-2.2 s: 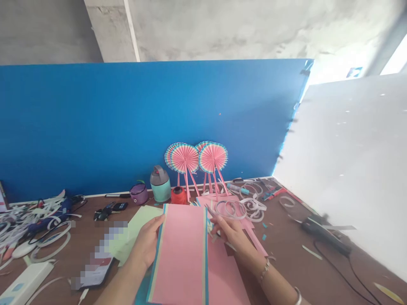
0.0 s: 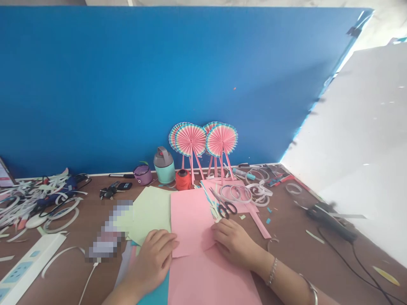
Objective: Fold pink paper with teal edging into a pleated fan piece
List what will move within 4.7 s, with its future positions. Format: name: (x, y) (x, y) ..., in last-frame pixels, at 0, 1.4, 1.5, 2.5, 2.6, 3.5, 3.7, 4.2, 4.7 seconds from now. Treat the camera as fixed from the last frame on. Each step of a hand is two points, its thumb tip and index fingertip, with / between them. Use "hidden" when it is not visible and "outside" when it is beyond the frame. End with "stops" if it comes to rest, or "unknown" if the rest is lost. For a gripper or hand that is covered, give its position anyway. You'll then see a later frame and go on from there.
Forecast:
left hand: (170, 249)/(180, 247) (173, 247)/(174, 254) (173, 246)/(174, 254) (171, 246)/(184, 238) (171, 246)/(193, 237) (167, 251)/(186, 254) (161, 251)/(183, 251) (161, 260)/(177, 262) (163, 252)/(178, 255)
right hand: (222, 239)/(215, 244) (222, 237)/(222, 243) (222, 238)/(221, 243) (222, 238)/(216, 238) (221, 239)/(209, 236) (225, 241)/(213, 247) (224, 243)/(214, 248) (222, 241)/(214, 247) (221, 239)/(217, 246)

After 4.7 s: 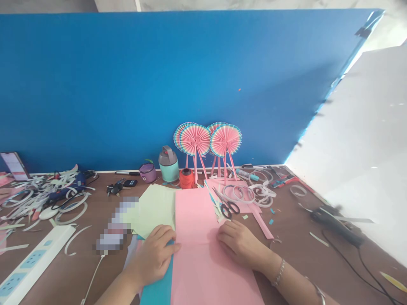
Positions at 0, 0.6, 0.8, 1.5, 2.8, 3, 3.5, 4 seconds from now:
pink paper sheet with teal edging: (196, 217) (197, 205) (194, 207) (191, 204) (194, 217) stops
left hand: (166, 248)/(181, 251) (173, 231)/(172, 243) (197, 218)/(199, 238) (196, 227)/(206, 212) (175, 240)/(174, 247) (175, 241)/(174, 248) (174, 241)/(172, 248) (173, 244)/(191, 239)
right hand: (223, 237)/(219, 244) (229, 224)/(223, 228) (225, 230)/(217, 232) (217, 226)/(212, 230) (222, 234)/(224, 242) (222, 235)/(224, 243) (222, 236)/(225, 241) (223, 236)/(214, 235)

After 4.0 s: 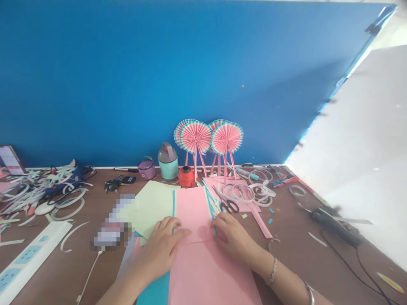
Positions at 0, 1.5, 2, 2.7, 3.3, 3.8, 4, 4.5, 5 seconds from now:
pink paper sheet with teal edging: (193, 215) (192, 206) (194, 194) (193, 220) stops
left hand: (172, 242)/(189, 237) (192, 222)/(195, 235) (187, 217)/(195, 204) (173, 252)/(185, 250) (170, 257)/(170, 255) (169, 247)/(170, 256) (168, 245)/(168, 255) (166, 244)/(167, 253) (166, 241)/(168, 251)
right hand: (221, 235)/(213, 233) (221, 232)/(212, 232) (221, 224)/(217, 211) (219, 240)/(218, 248) (218, 240)/(218, 246) (219, 237)/(220, 246) (219, 236)/(223, 243) (220, 236)/(225, 241) (222, 236)/(227, 235)

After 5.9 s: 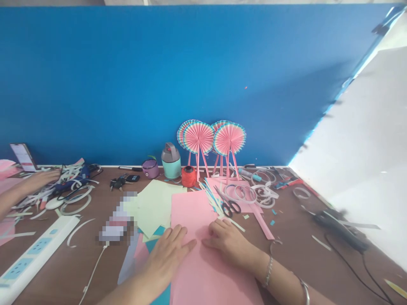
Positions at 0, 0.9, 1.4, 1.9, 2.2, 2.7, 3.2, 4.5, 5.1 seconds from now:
pink paper sheet with teal edging: (192, 217) (193, 208) (192, 210) stops
left hand: (181, 247)/(195, 243) (188, 241)/(191, 245) (184, 228)/(193, 208) (190, 239)/(195, 239) (184, 237)/(186, 244) (178, 231)/(179, 238) (178, 230)/(175, 238) (176, 233)/(192, 227) (173, 234)/(186, 242)
right hand: (210, 242)/(204, 244) (220, 230)/(212, 232) (224, 242)/(217, 238) (221, 235)/(216, 240) (220, 235)/(216, 241) (220, 229)/(223, 238) (218, 229)/(225, 237) (219, 228)/(217, 228) (222, 235)/(213, 239)

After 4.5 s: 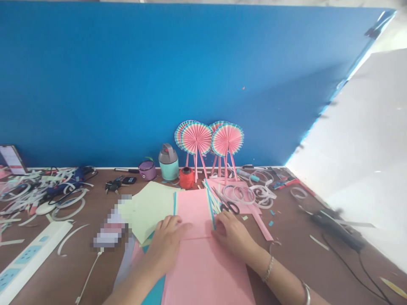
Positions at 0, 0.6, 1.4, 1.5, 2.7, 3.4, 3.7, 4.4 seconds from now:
pink paper sheet with teal edging: (193, 214) (194, 214) (191, 210) (192, 204) (193, 216) stops
left hand: (174, 237)/(190, 230) (171, 237)/(184, 246) (190, 221)/(187, 240) (186, 220)/(187, 230) (176, 240)/(177, 247) (173, 236)/(171, 244) stops
right hand: (218, 230)/(215, 230) (221, 238)/(212, 242) (214, 240)/(201, 240) (215, 241)/(203, 239) (220, 236)/(219, 240) (216, 230)/(221, 239) stops

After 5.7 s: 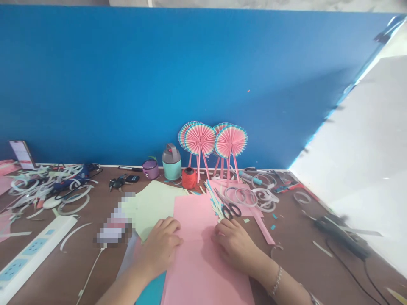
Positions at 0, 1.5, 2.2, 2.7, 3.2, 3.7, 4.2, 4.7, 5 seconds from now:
left hand: (171, 240)/(182, 250) (193, 235)/(201, 223) (193, 234)/(196, 240) (181, 236)/(184, 244) (180, 234)/(177, 242) (176, 230)/(176, 237) (174, 231)/(175, 239) (174, 232)/(175, 239) (181, 233)/(193, 233)
right hand: (224, 242)/(217, 245) (219, 232)/(215, 236) (221, 236)/(216, 237) (223, 237)/(219, 240) (221, 232)/(223, 240) (218, 229)/(224, 237) (218, 229)/(224, 236) (218, 230)/(223, 236) (217, 230)/(213, 227)

